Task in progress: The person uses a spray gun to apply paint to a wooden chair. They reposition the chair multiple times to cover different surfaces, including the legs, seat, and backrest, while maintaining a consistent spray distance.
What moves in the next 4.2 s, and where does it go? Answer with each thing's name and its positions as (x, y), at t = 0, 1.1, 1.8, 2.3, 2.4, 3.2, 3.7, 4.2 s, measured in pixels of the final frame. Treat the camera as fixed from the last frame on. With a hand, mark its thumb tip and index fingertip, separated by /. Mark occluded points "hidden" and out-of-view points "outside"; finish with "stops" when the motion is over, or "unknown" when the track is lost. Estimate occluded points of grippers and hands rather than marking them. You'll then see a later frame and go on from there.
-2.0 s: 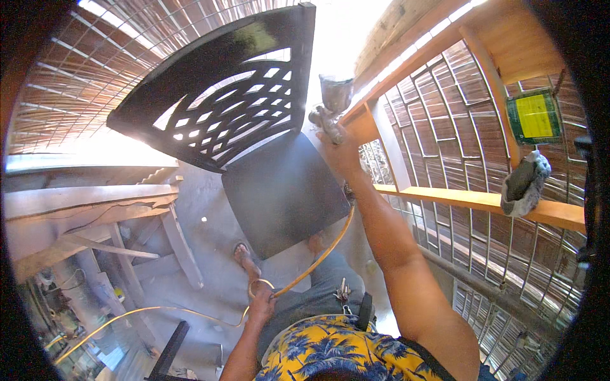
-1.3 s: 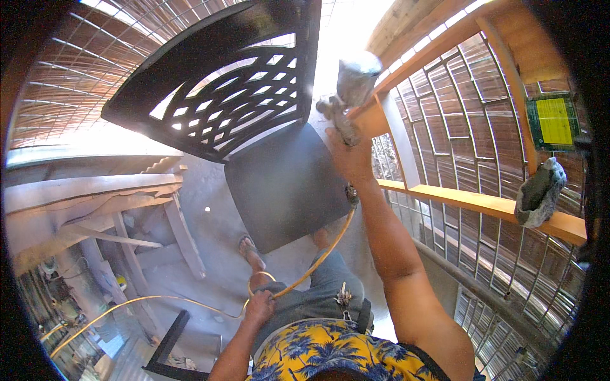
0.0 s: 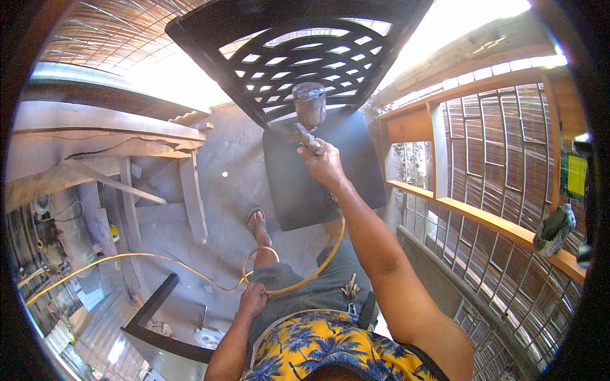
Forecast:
metal spray gun with paint cup: (309, 129) (302, 118) (299, 114) (312, 95) (316, 93) (342, 78) (405, 85) (355, 43)
yellow air hose: (266, 292) (269, 288) (268, 292) (261, 298) (258, 296) (253, 290) (250, 285) (260, 288)
left hand: (267, 295)/(262, 291) (273, 291)/(268, 285) (273, 295)/(267, 288) (276, 296)/(266, 287) (275, 295)/(263, 286) (270, 288)/(260, 282) (266, 282)/(257, 278) (282, 284)/(273, 277)
right hand: (300, 149)/(308, 146) (295, 140)/(303, 140) (292, 140)/(298, 136) (294, 133)/(304, 131) (293, 127)/(306, 123) (318, 104)/(328, 109) (378, 96)/(378, 105) (337, 65)/(346, 78)

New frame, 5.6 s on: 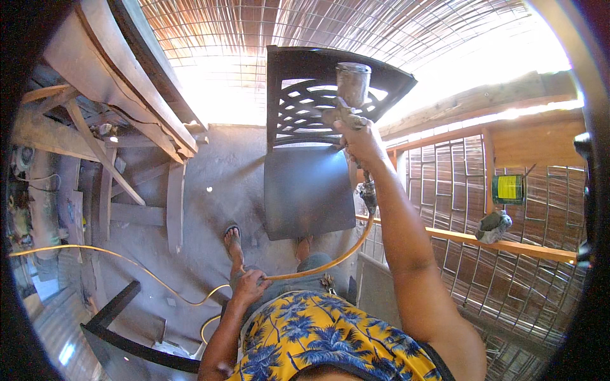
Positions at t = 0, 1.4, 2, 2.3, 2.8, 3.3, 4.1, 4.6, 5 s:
metal spray gun with paint cup: (348, 110) (338, 131) (368, 136) (330, 133) (337, 139) (376, 143) (316, 141) (346, 148) (337, 156)
yellow air hose: (267, 278) (256, 284) (259, 276) (254, 282) (251, 283) (254, 276) (246, 288) stops
left hand: (270, 282)/(264, 277) (257, 289)/(250, 285) (258, 283)/(251, 280) (253, 289)/(246, 285) (250, 290)/(243, 286) (253, 285)/(245, 281) (249, 298)/(238, 293) stops
right hand: (335, 122)/(343, 136) (324, 145)/(331, 147) (353, 144)/(358, 146) (318, 145)/(322, 152) (324, 148)/(328, 150) (358, 147)/(364, 148) (304, 156)/(307, 157) (332, 154)/(338, 156) (323, 164)/(327, 168)

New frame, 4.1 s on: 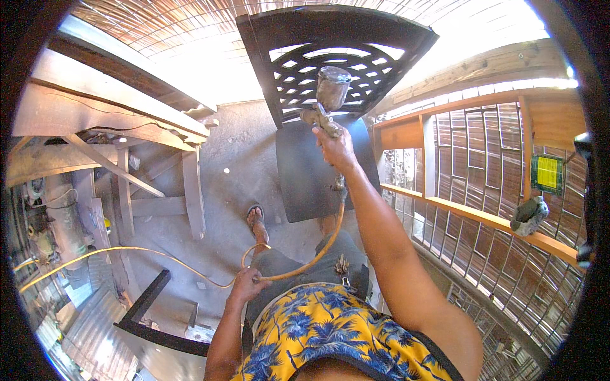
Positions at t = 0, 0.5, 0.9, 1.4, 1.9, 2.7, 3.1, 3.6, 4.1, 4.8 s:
metal spray gun with paint cup: (326, 112) (363, 117) (354, 127) (377, 135) (352, 134) (321, 229) (317, 205) (310, 152) (302, 169) (308, 192)
yellow air hose: (262, 279) (263, 275) (263, 276) (277, 280) (281, 284) (278, 298) (271, 300) (262, 292) (268, 294) (277, 301)
left hand: (269, 285)/(258, 279) (268, 282)/(258, 277) (266, 282)/(256, 275) (279, 284)/(269, 278) (282, 286)/(275, 279) (279, 303)/(279, 293) (274, 305)/(272, 296) (270, 297)/(264, 288) (275, 300)/(270, 291) (281, 305)/(278, 296)
right hand: (313, 131)/(318, 131) (347, 125)/(355, 126) (338, 138)/(344, 140) (362, 142)/(365, 144) (343, 147)/(346, 147) (320, 244)/(325, 238) (311, 222)/(318, 217) (301, 167)/(310, 163) (297, 187)/(305, 182) (303, 208)/(310, 204)

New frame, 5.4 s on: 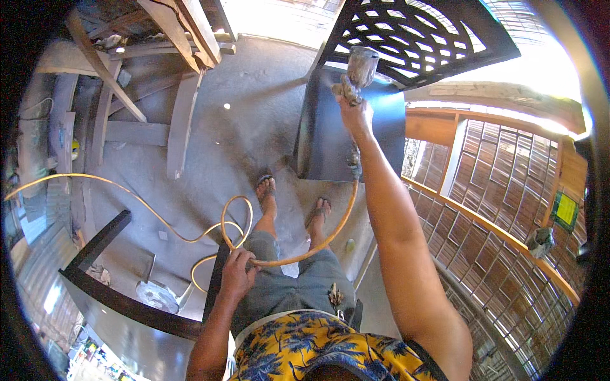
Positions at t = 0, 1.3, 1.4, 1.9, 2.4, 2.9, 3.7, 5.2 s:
metal spray gun with paint cup: (354, 87) (362, 88) (358, 95) (335, 179) (360, 123) (360, 110) (342, 162) (352, 201)
yellow air hose: (252, 261) (263, 263) (264, 265) (275, 284) (225, 225) (218, 204) (238, 229) (243, 236)
left hand: (256, 269)/(252, 258) (264, 270)/(262, 259) (266, 271)/(264, 260) (274, 290)/(277, 279) (224, 229)/(226, 219) (218, 213)/(221, 204) (234, 233)/(239, 224) (238, 239)/(244, 230)
right hand: (336, 98)/(347, 103) (342, 100)/(352, 103) (341, 110)/(351, 112) (330, 198)/(337, 193) (344, 133)/(349, 133) (345, 118)/(350, 123) (330, 176)/(336, 173) (340, 211)/(343, 211)

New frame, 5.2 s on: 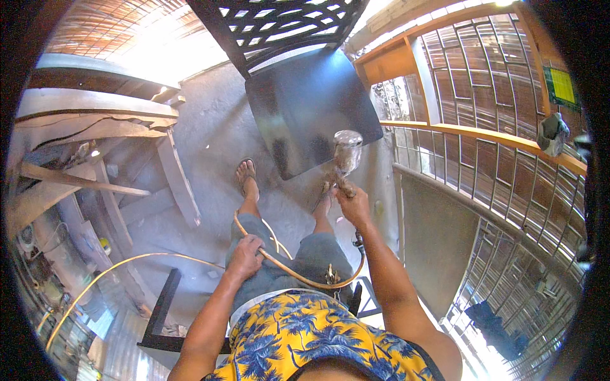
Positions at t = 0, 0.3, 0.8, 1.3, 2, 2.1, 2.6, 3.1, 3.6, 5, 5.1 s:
metal spray gun with paint cup: (342, 175) (373, 162) (399, 155) (366, 178) (406, 152) (406, 143) (390, 93) (374, 58) (392, 97) (380, 64) (374, 55)
yellow air hose: (261, 251) (257, 249) (260, 243) (264, 235) (275, 223) (277, 218) (275, 206) (273, 197) (279, 211) (343, 220) (347, 217)
left hand: (260, 255)/(261, 245) (257, 252)/(257, 244) (260, 248)/(258, 240) (262, 242)/(263, 232) (287, 235)/(278, 219) (289, 231)/(279, 216) (290, 217)/(277, 204) (283, 206)/(275, 197) (290, 221)/(282, 209) (347, 226)/(342, 217) (350, 224)/(346, 213)
right hand: (334, 190)/(339, 188) (360, 172)/(363, 178) (385, 162)/(387, 163) (358, 189)/(357, 199) (394, 159)/(394, 168) (394, 150)/(394, 159) (377, 100)/(378, 105) (361, 68)/(368, 70) (381, 106)/(383, 112) (376, 76)/(381, 83) (370, 70)/(372, 71)

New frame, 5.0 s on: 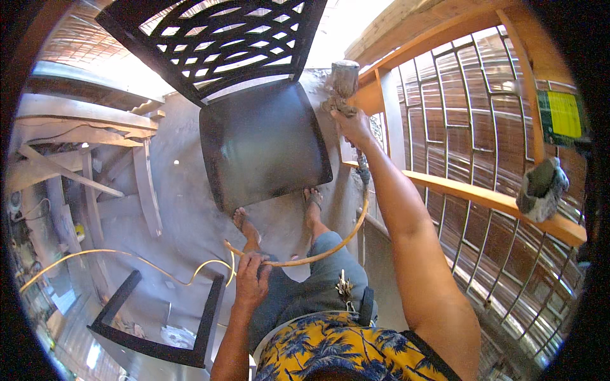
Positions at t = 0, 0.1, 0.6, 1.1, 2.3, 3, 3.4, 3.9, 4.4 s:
metal spray gun with paint cup: (340, 99) (335, 88) (336, 127) (347, 150) (340, 171) (317, 101) (334, 162) (320, 113) (315, 112)
yellow air hose: (264, 262) (269, 260) (279, 267) (296, 278) (299, 279) (281, 265) (291, 271) (280, 266) (282, 265)
left hand: (269, 269)/(265, 258) (273, 267)/(270, 256) (287, 275)/(282, 264) (302, 285)/(297, 274) (307, 287)/(302, 274) (291, 273)/(283, 262) (299, 281)/(292, 267) (289, 272)/(282, 260) (291, 271)/(283, 260)
right hand: (333, 112)/(340, 119) (326, 105)/(333, 106) (331, 145)/(336, 140) (343, 169)/(347, 162) (340, 190)/(346, 183) (312, 121)/(317, 112) (335, 182)/(340, 173) (315, 131)/(319, 123) (311, 134)/(319, 122)

